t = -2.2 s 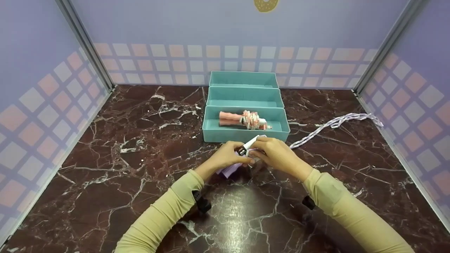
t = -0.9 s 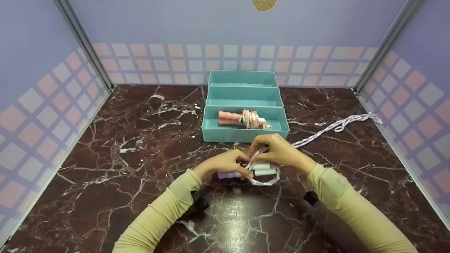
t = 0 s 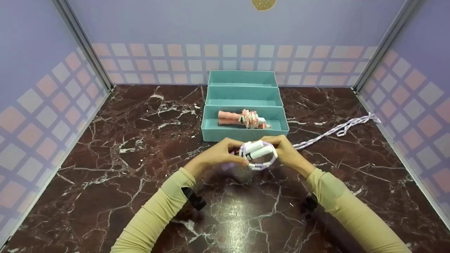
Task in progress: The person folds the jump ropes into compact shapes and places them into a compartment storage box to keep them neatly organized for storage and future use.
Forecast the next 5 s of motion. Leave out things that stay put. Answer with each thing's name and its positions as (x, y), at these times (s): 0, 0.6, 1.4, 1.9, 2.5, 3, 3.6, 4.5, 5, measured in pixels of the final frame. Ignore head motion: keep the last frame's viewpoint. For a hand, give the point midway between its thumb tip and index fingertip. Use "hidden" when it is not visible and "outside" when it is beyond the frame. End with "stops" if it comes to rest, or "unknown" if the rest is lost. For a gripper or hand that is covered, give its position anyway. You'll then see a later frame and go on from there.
purple and white beaded jump rope: (250, 153) (235, 126) (229, 121) (239, 135) (252, 161) (254, 158) (251, 142) (248, 132) (245, 126)
left hand: (247, 155) (231, 128) (226, 118) (236, 134) (246, 163) (253, 158) (250, 142) (247, 130) (243, 125)
right hand: (254, 145) (253, 147) (251, 158) (249, 155) (252, 141) (256, 133) (261, 137) (254, 138) (252, 146)

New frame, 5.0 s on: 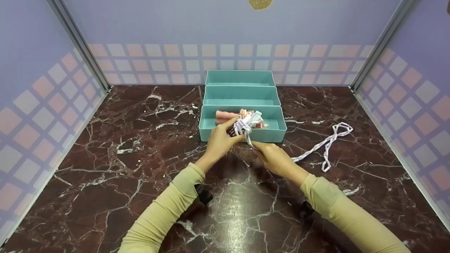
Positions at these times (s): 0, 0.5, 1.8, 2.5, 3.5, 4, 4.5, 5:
purple and white beaded jump rope: (242, 126) (239, 129) (253, 161) (255, 164) (258, 153) (250, 136) (248, 133) (246, 131)
left hand: (240, 125) (237, 126) (246, 157) (248, 163) (255, 146) (247, 133) (243, 130) (240, 126)
right hand: (250, 145) (247, 155) (252, 152) (253, 145) (259, 141) (253, 145) (252, 152) (254, 157)

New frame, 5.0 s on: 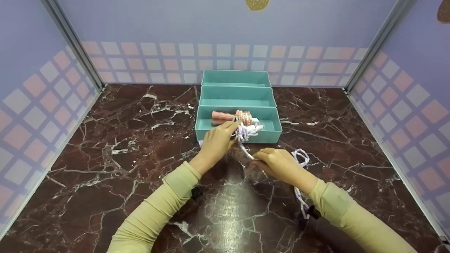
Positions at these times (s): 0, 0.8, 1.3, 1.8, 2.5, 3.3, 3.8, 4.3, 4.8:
purple and white beaded jump rope: (243, 132) (249, 162) (250, 166) (253, 157) (248, 135) (241, 124) (239, 121) (241, 123) (249, 151)
left hand: (236, 128) (240, 151) (239, 162) (246, 153) (241, 131) (237, 120) (232, 115) (231, 114) (238, 139)
right hand: (250, 158) (253, 151) (252, 143) (251, 134) (255, 136) (247, 145) (248, 151) (251, 150) (251, 139)

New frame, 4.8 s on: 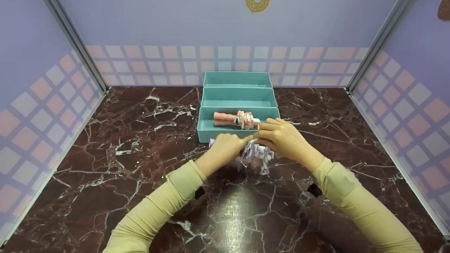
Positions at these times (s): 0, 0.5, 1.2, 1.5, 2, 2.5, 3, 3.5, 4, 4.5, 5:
purple and white beaded jump rope: (250, 150) (254, 155) (255, 160) (253, 159) (248, 149) (239, 129) (237, 120) (240, 120) (236, 119) (238, 118) (245, 134)
left hand: (240, 139) (246, 145) (247, 146) (249, 148) (245, 141) (235, 126) (235, 118) (235, 118) (229, 114) (230, 114) (237, 125)
right hand: (251, 139) (256, 138) (259, 141) (263, 135) (263, 126) (260, 128) (254, 140) (253, 148) (252, 153) (257, 154) (251, 142)

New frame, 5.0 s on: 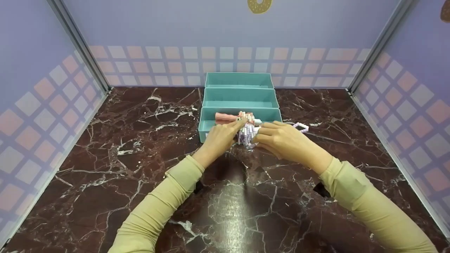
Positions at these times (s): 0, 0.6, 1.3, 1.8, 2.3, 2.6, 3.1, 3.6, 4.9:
purple and white beaded jump rope: (246, 134) (256, 157) (258, 149) (251, 133) (249, 131) (250, 128) (249, 129) (251, 129) (252, 136)
left hand: (239, 126) (244, 149) (250, 141) (243, 129) (242, 126) (243, 124) (243, 124) (245, 125) (245, 133)
right hand: (252, 143) (254, 134) (258, 132) (262, 136) (261, 132) (265, 132) (262, 131) (268, 117) (268, 125)

